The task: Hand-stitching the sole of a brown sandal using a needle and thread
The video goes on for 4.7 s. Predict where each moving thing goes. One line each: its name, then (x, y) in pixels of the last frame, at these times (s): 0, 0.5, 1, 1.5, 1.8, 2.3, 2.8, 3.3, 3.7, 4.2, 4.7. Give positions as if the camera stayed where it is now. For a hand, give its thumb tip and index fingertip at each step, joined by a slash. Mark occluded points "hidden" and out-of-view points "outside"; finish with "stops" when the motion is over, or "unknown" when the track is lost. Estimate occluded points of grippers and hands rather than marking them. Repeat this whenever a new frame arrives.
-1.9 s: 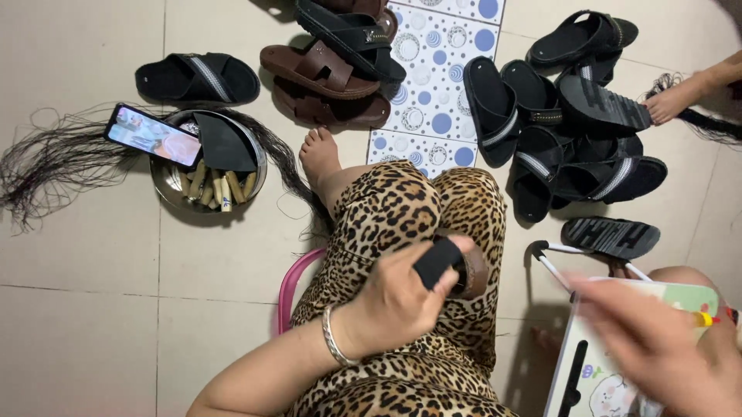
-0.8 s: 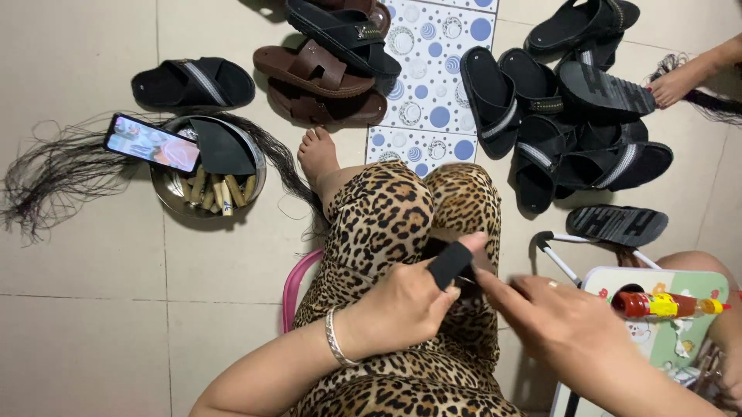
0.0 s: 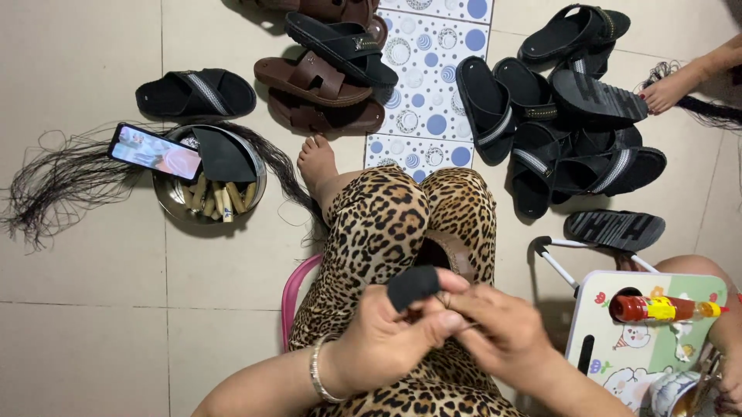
brown sandal: (445, 255) (445, 255) (445, 255) (445, 255) (476, 258) (457, 261) (481, 278) (478, 273) (461, 262) stops
wooden-handled stitching needle (awl): hidden (512, 276) (502, 282) (511, 265) (539, 295) (547, 320) (527, 316) (510, 306) (503, 304) stops
thin stitching thread: (450, 306) (480, 276) (436, 269) (428, 269) (319, 279) (414, 296) (484, 311) (480, 308) (476, 304) (477, 299) (480, 305)
left hand: (458, 323)/(468, 289) (404, 270)/(428, 272) (332, 198)/(354, 213) (243, 236)/(268, 263) (228, 264)/(255, 289) (204, 269)/(167, 261) (480, 329)/(484, 256) (479, 320)/(466, 263) (438, 313)/(426, 335) (467, 306)/(476, 285) (468, 309)/(472, 306)
right hand: (449, 322)/(446, 300) (494, 283)/(495, 238) (524, 229)/(510, 266) (465, 281)/(488, 220) (509, 279)/(539, 227) (537, 286)/(581, 248) (530, 338)/(506, 305) (512, 320)/(510, 299) (496, 312)/(502, 283) (501, 315)/(499, 294) (494, 315)/(499, 293)

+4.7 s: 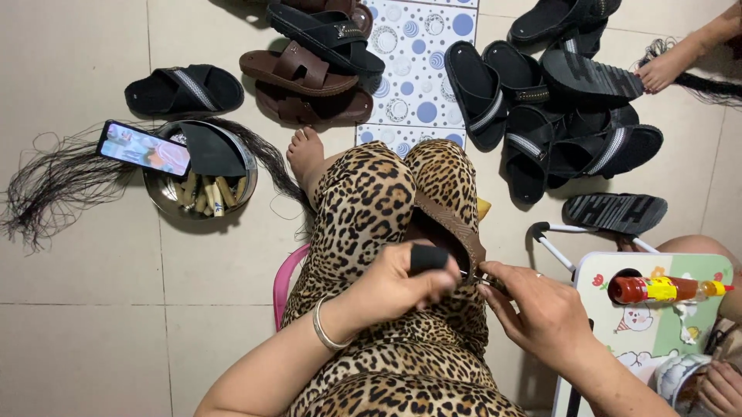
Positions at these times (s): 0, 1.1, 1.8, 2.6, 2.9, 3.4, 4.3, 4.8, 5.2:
brown sandal: (450, 234) (442, 246) (442, 246) (442, 246) (442, 246) (464, 250) (451, 242) (446, 248) (440, 243)
wooden-handled stitching needle (awl): (489, 279) hidden hidden (569, 277) (514, 281) (513, 285) (540, 298) (562, 281) (579, 269)
thin stitching thread: (464, 276) (486, 309) (461, 292) (416, 269) (417, 272) (446, 277) (502, 288) (492, 308) (487, 271)
left hand: (453, 280)/(457, 277) (424, 265)/(422, 240) (331, 222)/(366, 220) (251, 206)/(267, 216) (259, 203)/(240, 189) (465, 291)/(462, 223) (441, 269)/(452, 253) (427, 261)/(435, 244) (419, 288)/(420, 284)
right hand: (482, 289)/(485, 266) (501, 326)/(488, 320) (471, 309)/(469, 287) (554, 291)/(555, 234) (506, 308)/(482, 273) (530, 309)/(486, 266) (570, 332)/(529, 283) (510, 326)/(507, 337) (572, 247)/(570, 249)

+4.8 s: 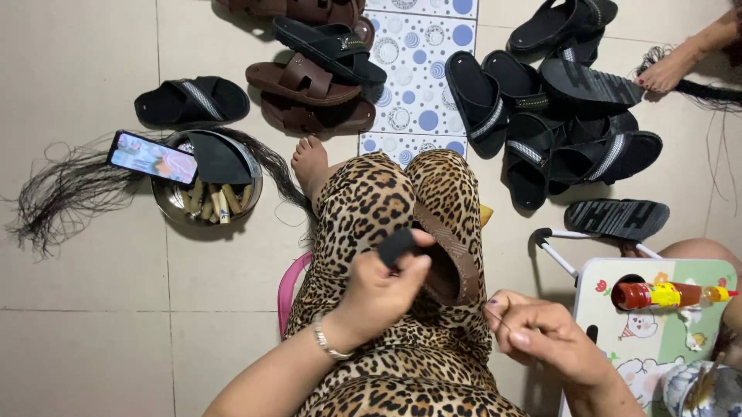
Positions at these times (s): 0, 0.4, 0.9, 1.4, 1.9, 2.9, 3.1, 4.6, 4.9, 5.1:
brown sandal: (448, 255) (442, 249) (442, 249) (442, 249) (442, 249) (443, 242) stops
wooden-handled stitching needle (awl): (563, 288) (580, 275) (545, 282) (504, 290) (522, 279) (487, 282) (482, 282) hidden (732, 251) (563, 279)
thin stitching thread: (493, 314) (488, 278) (468, 304) (440, 273) (425, 278) (451, 278) (455, 277) (449, 299) (493, 306) (501, 299)
left hand: (428, 268)/(437, 251) (420, 295)/(422, 290) (321, 227)/(358, 237) (363, 216)/(373, 207) (221, 215)/(214, 227) (447, 282)/(433, 276) (439, 283)/(449, 280) (444, 295)/(439, 307) (394, 307)/(357, 316) (387, 275)/(410, 276)
right hand: (511, 333)/(509, 344) (573, 254)/(572, 256) (478, 321)/(470, 307) (536, 243)/(521, 280) (520, 309)/(497, 269) (494, 295)/(482, 267) (489, 293)/(483, 271) (462, 318)/(453, 304) (704, 227)/(708, 226) (548, 265)/(556, 233)

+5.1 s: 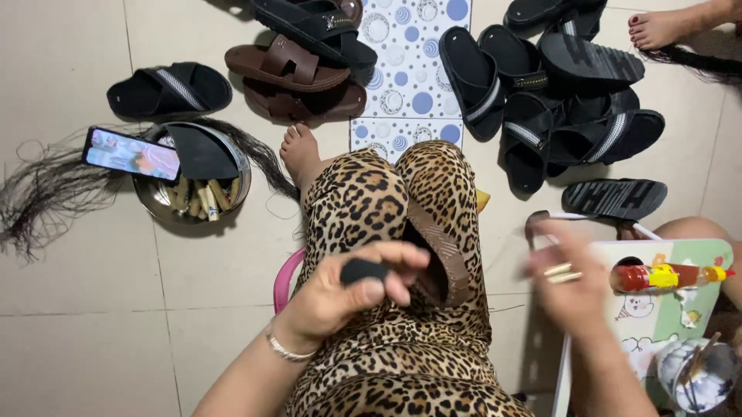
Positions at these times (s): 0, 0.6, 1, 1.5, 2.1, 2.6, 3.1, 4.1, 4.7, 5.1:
brown sandal: (438, 255) (438, 255) (438, 255) (451, 260) (435, 248) (444, 254) (439, 256) (433, 286) (433, 250) (433, 250)
wooden-handled stitching needle (awl): (561, 275) (508, 279) (538, 272) (523, 286) (485, 278) (512, 295) hidden hidden hidden hidden
thin stitching thread: (499, 303) (443, 279) (420, 276) (452, 280) (449, 284) (483, 292) (480, 303) (476, 328) (490, 288) (478, 294)
left hand: (378, 291)/(402, 290) (380, 233)/(393, 226) (228, 210)/(227, 217) (465, 309)/(444, 241) (420, 295)/(419, 293) (450, 284)/(456, 262) (426, 263)/(433, 252) (409, 270)/(397, 281) (396, 317)/(359, 325) (264, 209)/(289, 213)
right hand: (546, 260)/(555, 227) (521, 251)/(514, 296) (532, 298)/(510, 255) (550, 316)/(484, 274) (483, 291)/(478, 269) (568, 322)/(515, 279) unknown

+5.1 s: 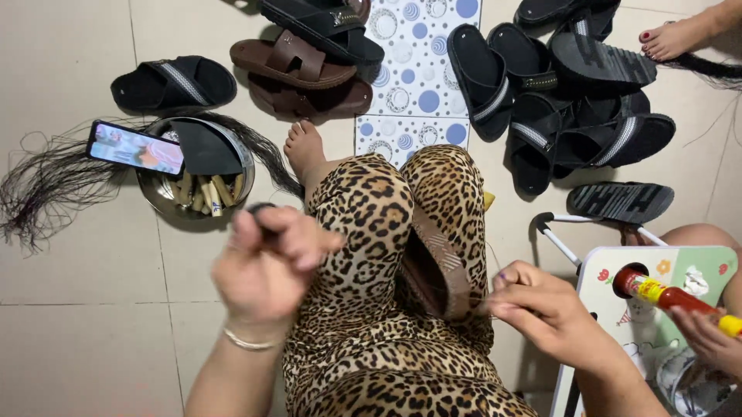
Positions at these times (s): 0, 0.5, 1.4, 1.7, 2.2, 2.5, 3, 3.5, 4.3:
brown sandal: (437, 264) (437, 264) (444, 245) (439, 261) (438, 250) (434, 239) (439, 254) (438, 250) (435, 260)
wooden-handled stitching needle (awl): hidden hidden (492, 312) (557, 299) (515, 315) (514, 318) (479, 306) (515, 326) hidden
thin stitching thread: (478, 308) (484, 334) (275, 304) (423, 355) hidden hidden hidden hidden (458, 331)
left hand: (263, 221)/(287, 227) (458, 314)/(463, 284) (221, 304)/(234, 313) (325, 297)/(289, 266) (465, 333)/(457, 259) (468, 327)/(460, 251) (448, 335)/(441, 338) (455, 318)/(453, 291) (453, 351)/(465, 321)
right hand: (498, 312)/(482, 311) (514, 343)/(500, 339) (468, 302)/(494, 258) (542, 300)/(563, 248) (511, 334)/(484, 307) (530, 347)/(483, 304) (496, 320)/(486, 300) (565, 357)/(514, 312) (486, 332)/(484, 324)

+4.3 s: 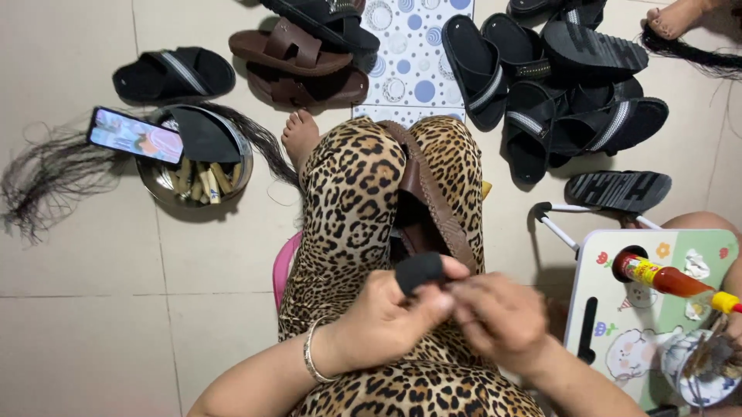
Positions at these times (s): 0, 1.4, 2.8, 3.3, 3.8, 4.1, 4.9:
wooden-handled stitching needle (awl): hidden (530, 271) (475, 272) (566, 291) hidden hidden hidden
thin stitching thread: (452, 290) (460, 295) (443, 271) (510, 282) (491, 266) (479, 300) (464, 288)
left hand: (446, 298)/(458, 270) (386, 281)/(394, 251) (438, 315)/(440, 310) (422, 266)/(429, 244) (453, 278)/(449, 234) (432, 265)/(407, 283) (336, 226)/(370, 245)
right hand: (481, 297)/(479, 289) (510, 297)/(510, 242) (495, 291)/(477, 260) (591, 316)/(550, 277) (506, 269)/(501, 284) (495, 312)/(483, 321) (480, 299)/(468, 276)

